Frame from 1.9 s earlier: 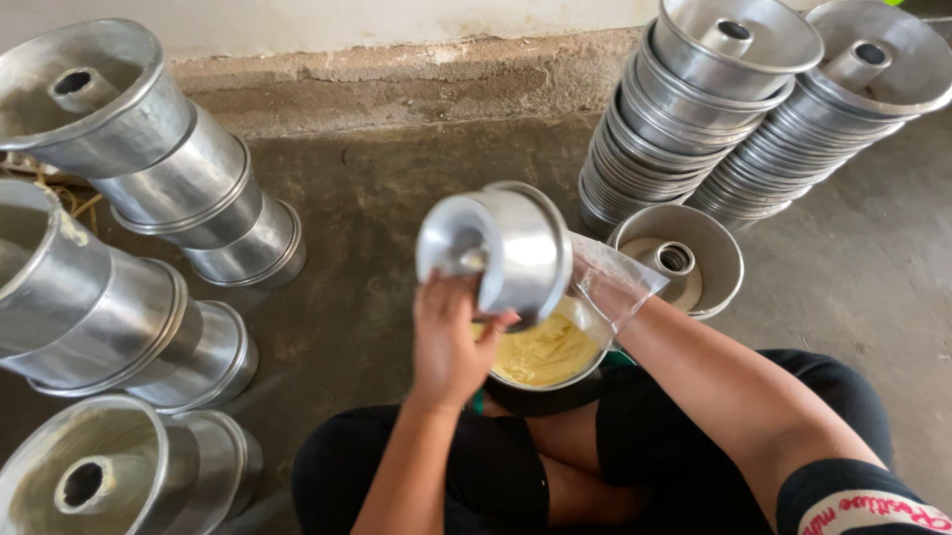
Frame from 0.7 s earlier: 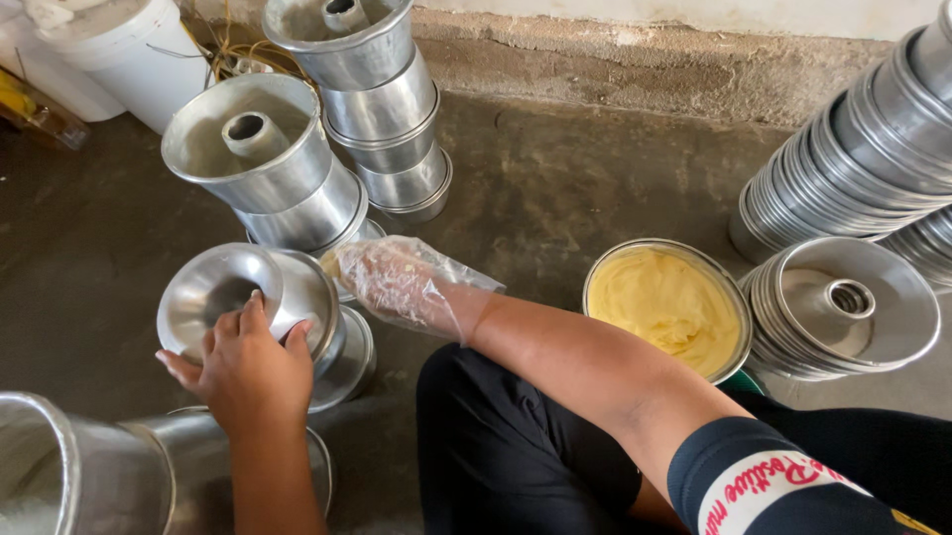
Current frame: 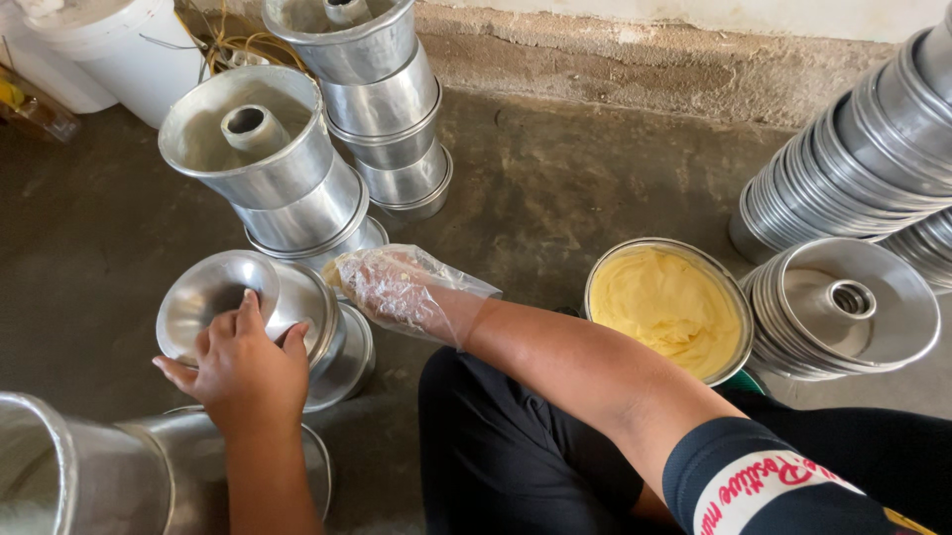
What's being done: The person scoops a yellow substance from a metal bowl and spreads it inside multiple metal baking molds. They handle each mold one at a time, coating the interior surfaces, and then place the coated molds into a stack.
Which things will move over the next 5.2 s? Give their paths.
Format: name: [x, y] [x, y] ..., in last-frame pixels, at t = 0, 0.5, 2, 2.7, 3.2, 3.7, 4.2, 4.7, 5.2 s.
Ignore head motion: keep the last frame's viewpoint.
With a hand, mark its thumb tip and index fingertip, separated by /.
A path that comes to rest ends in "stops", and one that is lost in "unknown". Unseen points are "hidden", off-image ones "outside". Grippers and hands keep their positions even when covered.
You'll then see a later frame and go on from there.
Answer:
aluminum tube cake mold: [245, 314] [235, 332] stops
aluminum tube cake mold: [854, 302] [854, 302] [848, 268] [670, 228] [606, 228] [615, 230] [603, 245] stops
left hand: [302, 329]/[249, 299] [430, 267]/[421, 243] [772, 273]/[751, 261] [592, 221]/[602, 227] [504, 222]/[541, 199] [528, 235]/[559, 222] [508, 231]/[548, 219] [506, 230]/[546, 217] [527, 230]/[554, 219]
right hand: [366, 257]/[345, 254] [468, 229]/[444, 236] [832, 243]/[816, 232] [722, 242]/[707, 233] [664, 298]/[654, 296] [689, 228]/[669, 219] [617, 268]/[596, 267] [602, 275]/[581, 276] [624, 268]/[596, 269]

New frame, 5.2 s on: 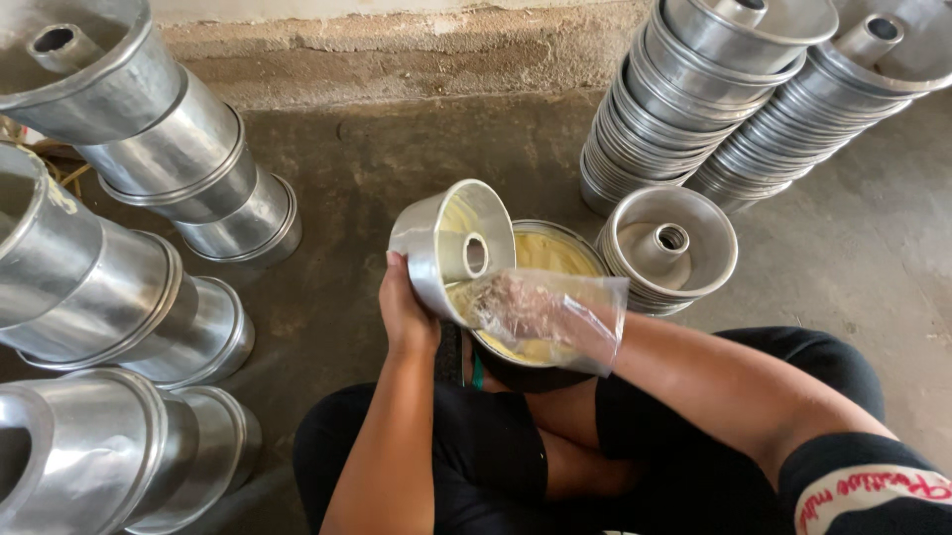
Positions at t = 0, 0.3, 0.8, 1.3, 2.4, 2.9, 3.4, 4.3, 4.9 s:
aluminum tube cake mold: [454, 253] [461, 232] [458, 227] [457, 254] [467, 252] [467, 249] [480, 257] [486, 259] [506, 231]
left hand: [385, 257]/[416, 237] [429, 266]/[429, 233] [423, 270]/[435, 239] [384, 251]/[417, 234] [390, 256]/[427, 237] [390, 249]/[426, 228] [405, 228]/[454, 223] [416, 242]/[453, 231] [443, 252]/[475, 235]
right hand: [483, 278]/[458, 284] [492, 214]/[466, 215] [492, 216]/[469, 218] [484, 250]/[463, 255] [486, 282]/[466, 283] [480, 289]/[460, 288] [492, 285]/[474, 281] [486, 246]/[470, 232] [512, 245]/[499, 228]

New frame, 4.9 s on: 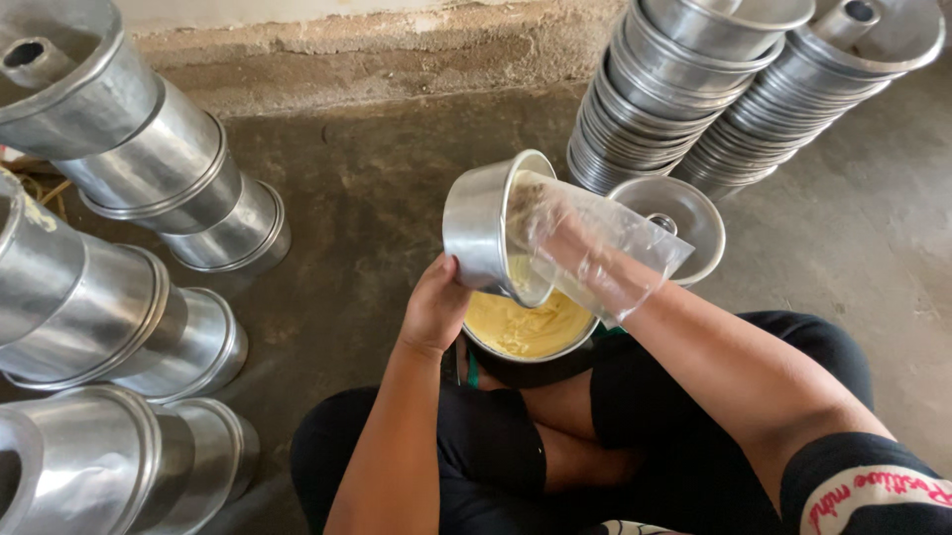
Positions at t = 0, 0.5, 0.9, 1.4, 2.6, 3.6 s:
aluminum tube cake mold: [500, 227] [511, 232] [503, 265] [446, 240] [463, 255] [464, 262]
left hand: [437, 250]/[468, 233] [446, 233]/[471, 222] [425, 244]/[462, 237] [386, 253]/[407, 227] [384, 258]/[425, 234] [383, 268]/[420, 241]
right hand: [505, 241]/[492, 225] [513, 276]/[497, 255] [496, 294]/[482, 281] [522, 246]/[501, 229] [465, 320]/[446, 319] [510, 244]/[486, 239]

